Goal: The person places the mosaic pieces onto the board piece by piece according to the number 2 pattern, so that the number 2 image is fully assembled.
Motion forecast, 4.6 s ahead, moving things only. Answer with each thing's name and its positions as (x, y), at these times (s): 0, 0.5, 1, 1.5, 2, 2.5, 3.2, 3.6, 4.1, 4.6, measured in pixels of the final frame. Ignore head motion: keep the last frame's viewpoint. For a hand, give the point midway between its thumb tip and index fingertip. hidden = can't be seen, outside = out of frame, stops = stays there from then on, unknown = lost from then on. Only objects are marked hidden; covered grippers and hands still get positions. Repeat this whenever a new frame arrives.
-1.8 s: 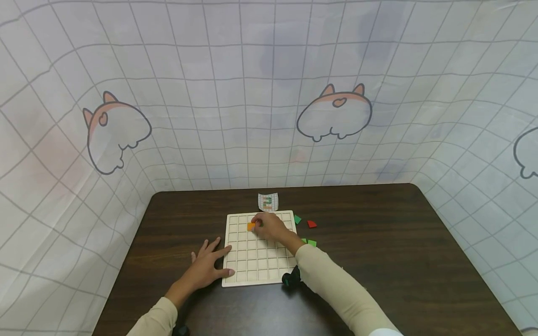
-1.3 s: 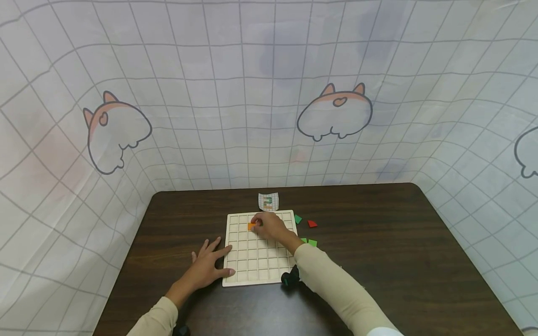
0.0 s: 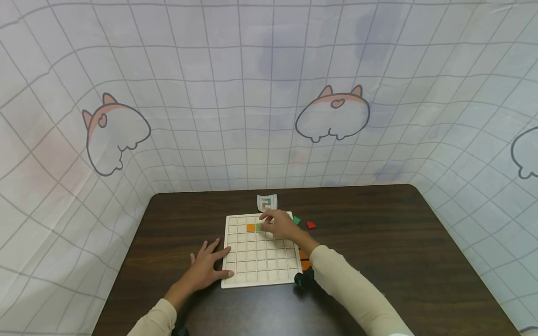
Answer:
right hand: (259, 221) (272, 221) (283, 223) (296, 231) (307, 240) (310, 239) (311, 239) (310, 238) (310, 236) (303, 236)

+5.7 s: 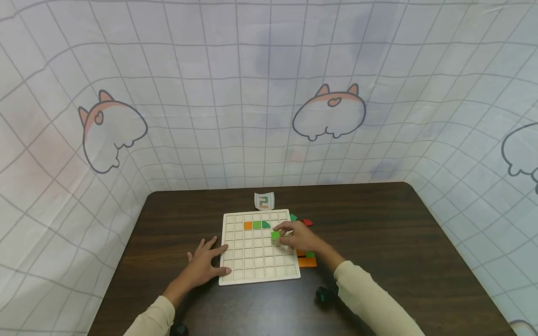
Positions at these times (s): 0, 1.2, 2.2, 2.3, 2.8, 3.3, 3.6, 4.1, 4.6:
right hand: (274, 233) (267, 229) (267, 230) (266, 230) (266, 230) (267, 230) (272, 223) (290, 214) (291, 215)

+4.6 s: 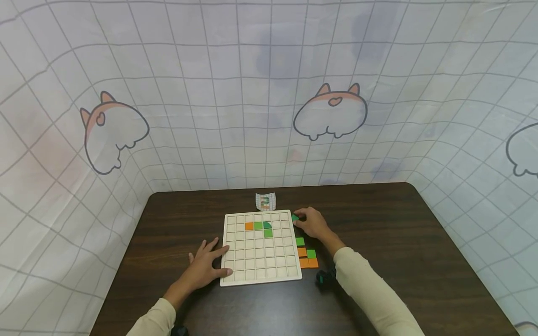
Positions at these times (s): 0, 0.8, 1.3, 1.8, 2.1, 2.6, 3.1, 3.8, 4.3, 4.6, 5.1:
dark green quarter-circle tile: (295, 218) (297, 219) (296, 220) (296, 217) (293, 221) (289, 225) (283, 230) (271, 239) (269, 242) stops
right hand: (292, 215) (292, 217) (292, 220) (292, 217) (290, 221) (286, 224) (282, 229) (271, 235) (267, 238) stops

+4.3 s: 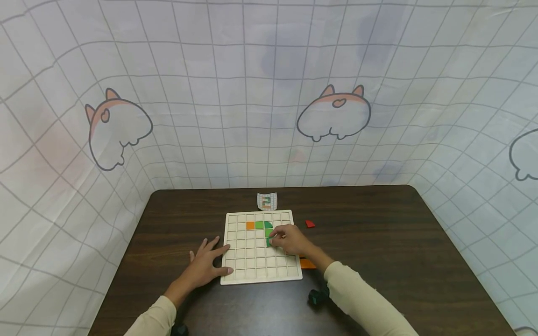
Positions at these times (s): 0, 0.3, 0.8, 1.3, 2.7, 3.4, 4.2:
right hand: (269, 238) (268, 237) (268, 237) (268, 238) (282, 228) (298, 236) (298, 238)

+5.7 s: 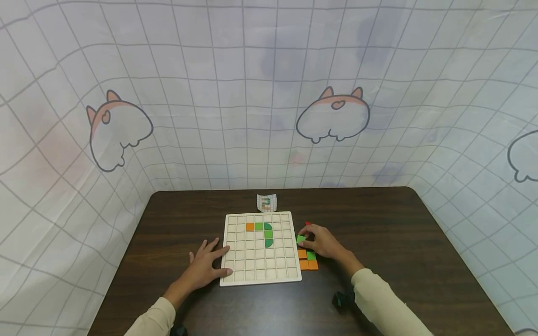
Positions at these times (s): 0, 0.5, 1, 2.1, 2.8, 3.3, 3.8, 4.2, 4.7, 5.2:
light green square tile: (301, 240) (300, 237) (290, 236) (270, 239) (261, 243) stops
right hand: (296, 237) (295, 233) (288, 233) (269, 236) (261, 239) (260, 240) (259, 240) (258, 240) (262, 236) (288, 226)

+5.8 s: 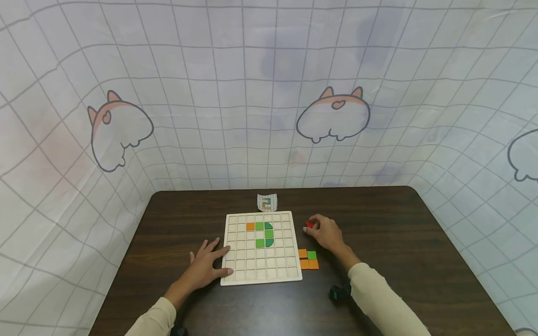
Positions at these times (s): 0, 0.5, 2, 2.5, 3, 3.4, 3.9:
red quarter-circle tile: (310, 224) (310, 224) (308, 227) (306, 229) (304, 226) (294, 228) (283, 230)
right hand: (304, 222) (305, 222) (302, 226) (301, 226) (297, 226) (290, 227) (281, 229)

